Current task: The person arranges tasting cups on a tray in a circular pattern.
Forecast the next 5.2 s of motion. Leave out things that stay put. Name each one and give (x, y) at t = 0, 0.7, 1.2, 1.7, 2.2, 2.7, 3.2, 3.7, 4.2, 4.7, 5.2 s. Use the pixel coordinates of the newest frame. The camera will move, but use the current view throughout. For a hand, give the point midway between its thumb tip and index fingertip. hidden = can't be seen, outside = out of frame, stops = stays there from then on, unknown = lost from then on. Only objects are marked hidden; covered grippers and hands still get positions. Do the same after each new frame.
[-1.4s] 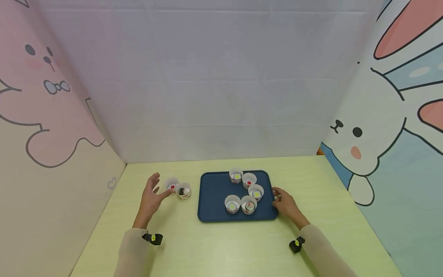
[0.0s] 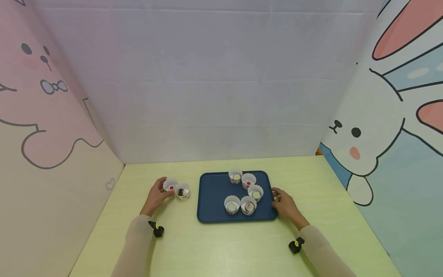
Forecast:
white tasting cup with red piece: (170, 186) (169, 186) (167, 186) (164, 185) (162, 183) (167, 177) (177, 174) (190, 175) (200, 179) (208, 185) (212, 190)
left hand: (169, 184) (170, 186) (168, 186) (164, 184) (163, 181) (168, 176) (178, 173) (192, 175) (201, 179) (208, 185) (213, 190)

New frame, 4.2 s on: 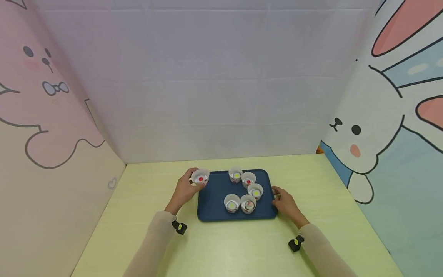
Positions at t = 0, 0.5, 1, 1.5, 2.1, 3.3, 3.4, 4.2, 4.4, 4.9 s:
white tasting cup with red piece: (200, 178) (208, 184) (212, 189) (216, 192) (219, 192) stops
left hand: (201, 177) (208, 184) (213, 189) (217, 192) (219, 193) (220, 194) (219, 194) (214, 189) (214, 188) (207, 182)

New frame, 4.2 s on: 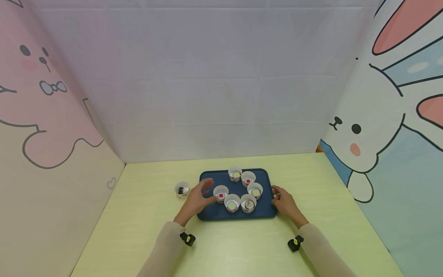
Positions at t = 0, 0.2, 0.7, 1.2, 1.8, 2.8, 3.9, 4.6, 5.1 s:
left hand: (214, 189) (213, 188) (207, 182) (196, 178) (183, 176) (177, 181) (182, 187) stops

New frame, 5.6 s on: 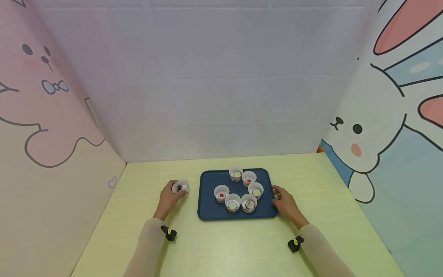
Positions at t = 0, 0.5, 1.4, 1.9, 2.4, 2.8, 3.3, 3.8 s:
white tasting cup with dark piece: (181, 187) (180, 183) (195, 175) (204, 175) (211, 176) (215, 177) (219, 177) (221, 177)
left hand: (181, 187) (181, 182) (196, 175) (206, 175) (213, 176) (216, 177) stops

